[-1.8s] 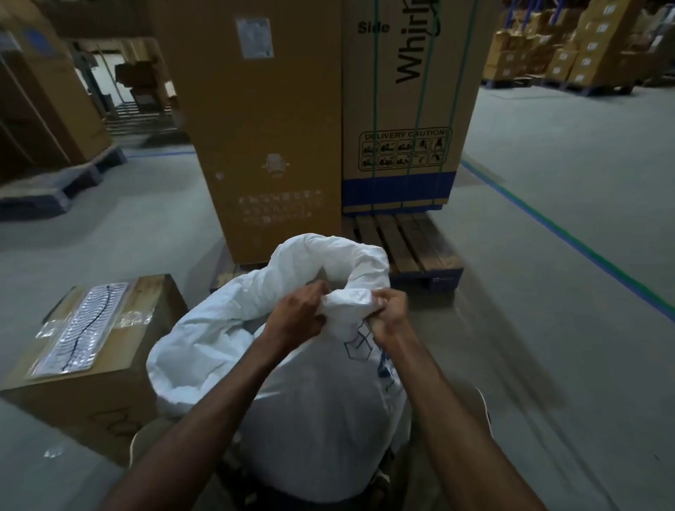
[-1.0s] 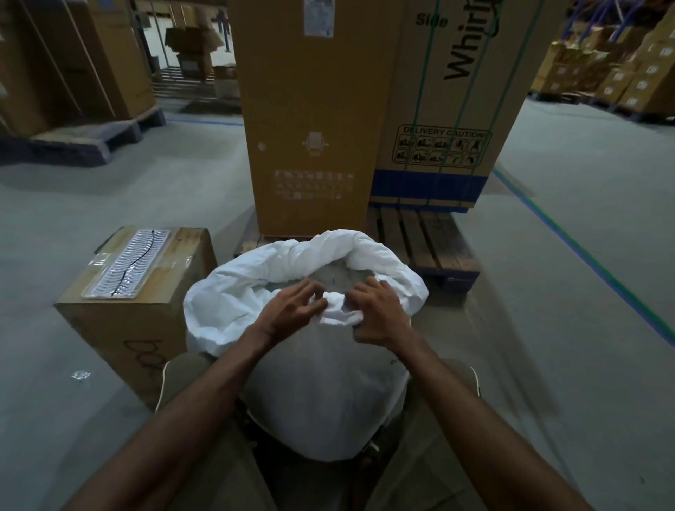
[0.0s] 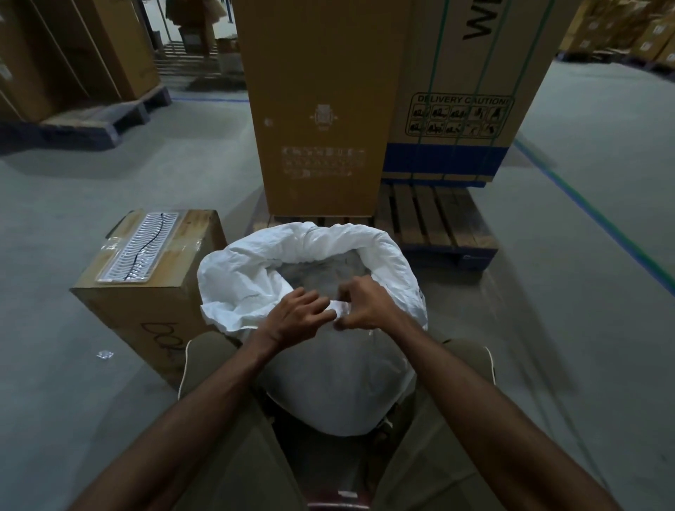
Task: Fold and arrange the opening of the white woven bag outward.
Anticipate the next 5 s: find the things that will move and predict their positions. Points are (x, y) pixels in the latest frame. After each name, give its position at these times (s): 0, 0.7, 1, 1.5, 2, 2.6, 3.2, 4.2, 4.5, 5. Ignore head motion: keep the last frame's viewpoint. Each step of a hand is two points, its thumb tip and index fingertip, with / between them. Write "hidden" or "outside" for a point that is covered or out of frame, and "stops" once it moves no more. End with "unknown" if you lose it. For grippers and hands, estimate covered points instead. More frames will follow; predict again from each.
left hand: (318, 310)/(327, 313) (305, 314)/(310, 329) (304, 342)/(308, 312) (291, 337)/(302, 321) (276, 309)/(281, 320) (252, 295)/(270, 291) (241, 273)/(263, 271) (227, 268)/(248, 271) (248, 279)/(260, 274) (259, 290)/(215, 258)
right hand: (335, 325)/(346, 308) (321, 341)/(327, 318) (337, 339)/(336, 327) (310, 340)/(314, 326) (322, 345)/(319, 337) (279, 327)/(297, 316) (256, 322)/(277, 296) (258, 293)/(267, 291) (268, 273)/(226, 242) (263, 268)/(261, 258)

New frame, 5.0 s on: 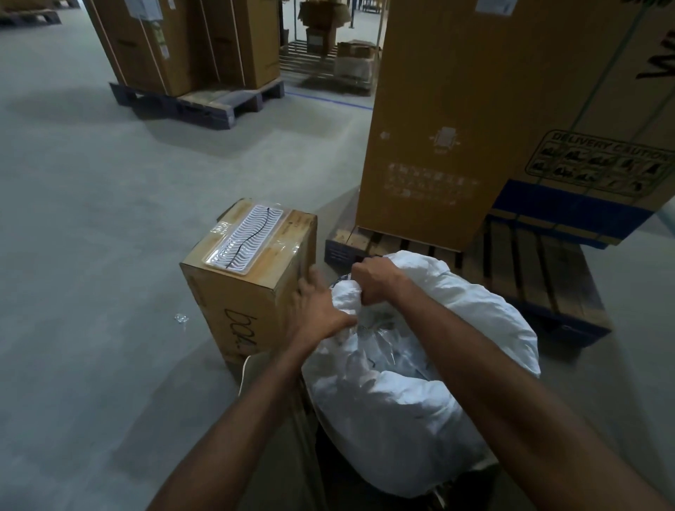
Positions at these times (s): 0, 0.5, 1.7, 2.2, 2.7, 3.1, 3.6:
white woven bag: (413, 371) (414, 358) (427, 356) (424, 349) (423, 352) stops
left hand: (356, 322)/(318, 274) (349, 311)/(347, 299) (392, 282)/(391, 258) (398, 285)/(408, 244) (407, 285)/(402, 270) (427, 290)/(430, 265) (439, 305)/(456, 263)
right hand: (360, 295)/(360, 284) (379, 300)/(362, 259) (408, 283)/(409, 260) (417, 290)/(428, 270) (433, 295)/(446, 272) (442, 296)/(453, 283) (466, 304)/(472, 295)

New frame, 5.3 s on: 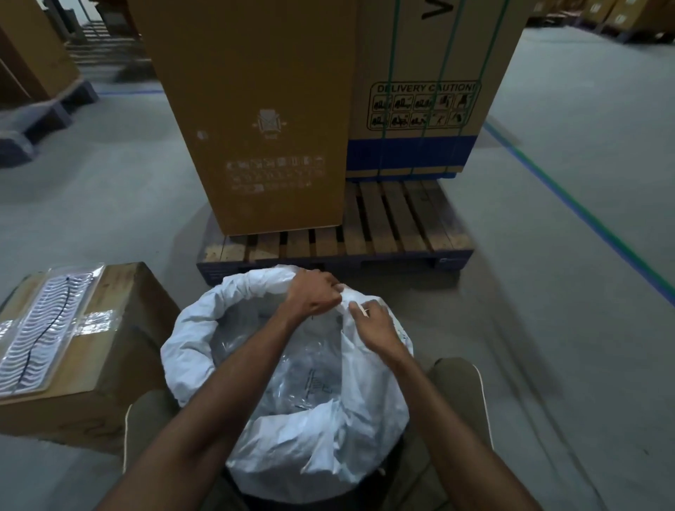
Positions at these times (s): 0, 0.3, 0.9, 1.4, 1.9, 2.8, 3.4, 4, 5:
white woven bag: (293, 381) (294, 378) (294, 377) (292, 377) (293, 373) (293, 372) (295, 370) (292, 380) (288, 430)
left hand: (338, 286)/(327, 301) (351, 284)/(352, 278) (366, 285)/(352, 296) (376, 303)/(357, 313) (376, 383)/(364, 329) (347, 403)/(342, 369) (328, 421)/(323, 375) (302, 420)/(314, 431) (261, 444)/(279, 447)
right hand: (352, 305)/(357, 317) (365, 296)/(359, 310) (373, 301)/(378, 326) (387, 300)/(377, 321) (390, 323)/(381, 320) (370, 360)/(344, 356) (375, 373)/(367, 372) (348, 444)/(327, 404) (340, 492)/(333, 452)

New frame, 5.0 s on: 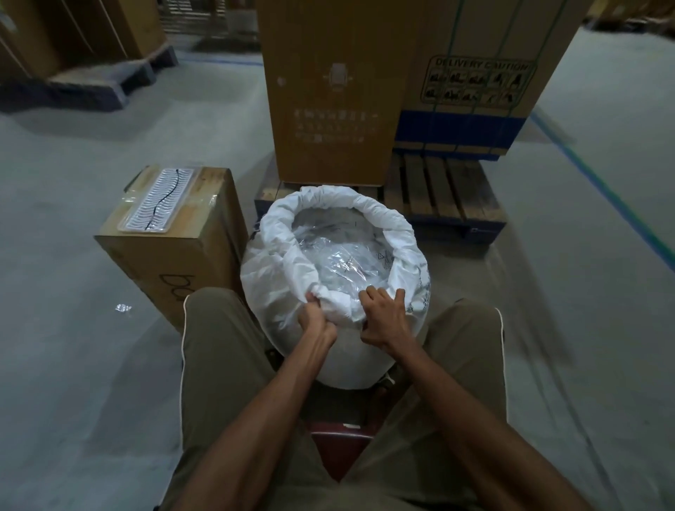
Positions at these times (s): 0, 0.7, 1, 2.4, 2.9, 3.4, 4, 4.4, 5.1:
white woven bag: (335, 284) (335, 282) (334, 282) (329, 271) (327, 263) (337, 258) (338, 256) (339, 254) (336, 248)
left hand: (315, 288)/(326, 297) (304, 270)/(302, 284) (283, 284)/(289, 290) (276, 255)/(249, 264) (247, 251)/(261, 250) (285, 247)/(256, 233) (284, 243)/(259, 213) (278, 238)/(279, 232) (298, 218)/(294, 214)
right hand: (368, 334)/(367, 308) (348, 326)/(339, 315) (314, 330)/(328, 293) (289, 308)/(284, 299) (283, 262)/(253, 226) (275, 241)/(270, 239) (286, 227)/(285, 223) (310, 226)/(294, 205) (314, 218)/(315, 195)

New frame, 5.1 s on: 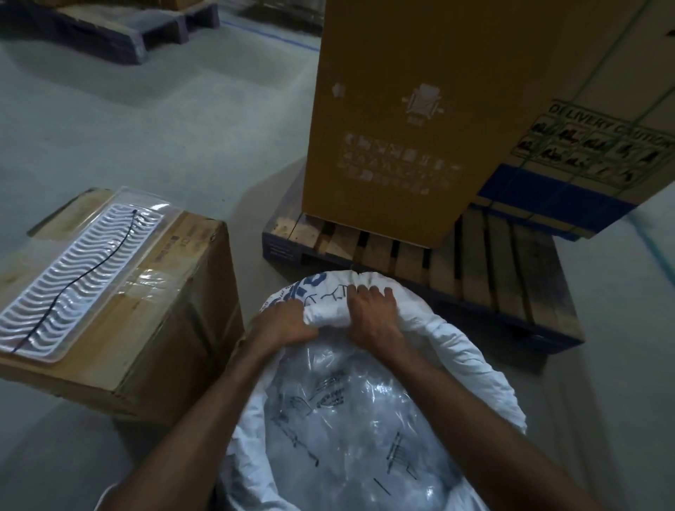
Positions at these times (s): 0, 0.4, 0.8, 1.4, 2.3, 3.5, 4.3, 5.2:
white woven bag: (367, 400) (363, 403) (365, 407) (371, 427) (374, 402) (366, 424) (366, 456) (366, 463)
left hand: (318, 337)/(312, 313) (333, 299)/(325, 304) (360, 308)/(348, 281) (380, 304)/(369, 290) (433, 333)/(423, 328) (463, 347)/(445, 343) (505, 394)/(494, 374) (508, 468)/(499, 428)
right hand: (342, 328)/(351, 288) (344, 326)/(347, 288) (364, 328)/(374, 305) (389, 347)/(410, 318) (435, 321)/(430, 337) (487, 384)/(479, 399) (494, 406)/(481, 423) (497, 460)/(485, 471)

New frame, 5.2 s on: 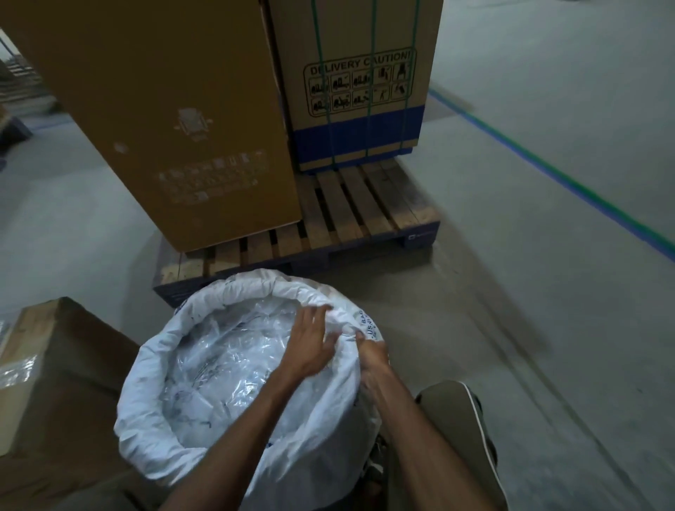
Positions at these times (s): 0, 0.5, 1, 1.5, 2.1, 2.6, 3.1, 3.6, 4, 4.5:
white woven bag: (253, 390) (256, 406) (264, 410) (265, 421) (262, 434) (256, 439) (248, 432) (247, 422) (238, 426) (242, 416)
left hand: (339, 331)/(331, 312) (338, 426)/(331, 423) (332, 468)/(321, 404) (313, 506)/(323, 476) (274, 510)/(292, 497) (236, 481)/(189, 494) (228, 486)/(231, 473) (184, 455)/(177, 469) (164, 469)/(185, 461) (143, 444)/(158, 453)
right hand: (350, 333)/(356, 346) (355, 350)/(362, 368) (354, 374)/(360, 385) (338, 417)/(346, 417) (341, 445)/(373, 405) (329, 497)/(315, 493) outside/(247, 468) outside/(248, 491) outside/(216, 490) (191, 510)/(205, 482)

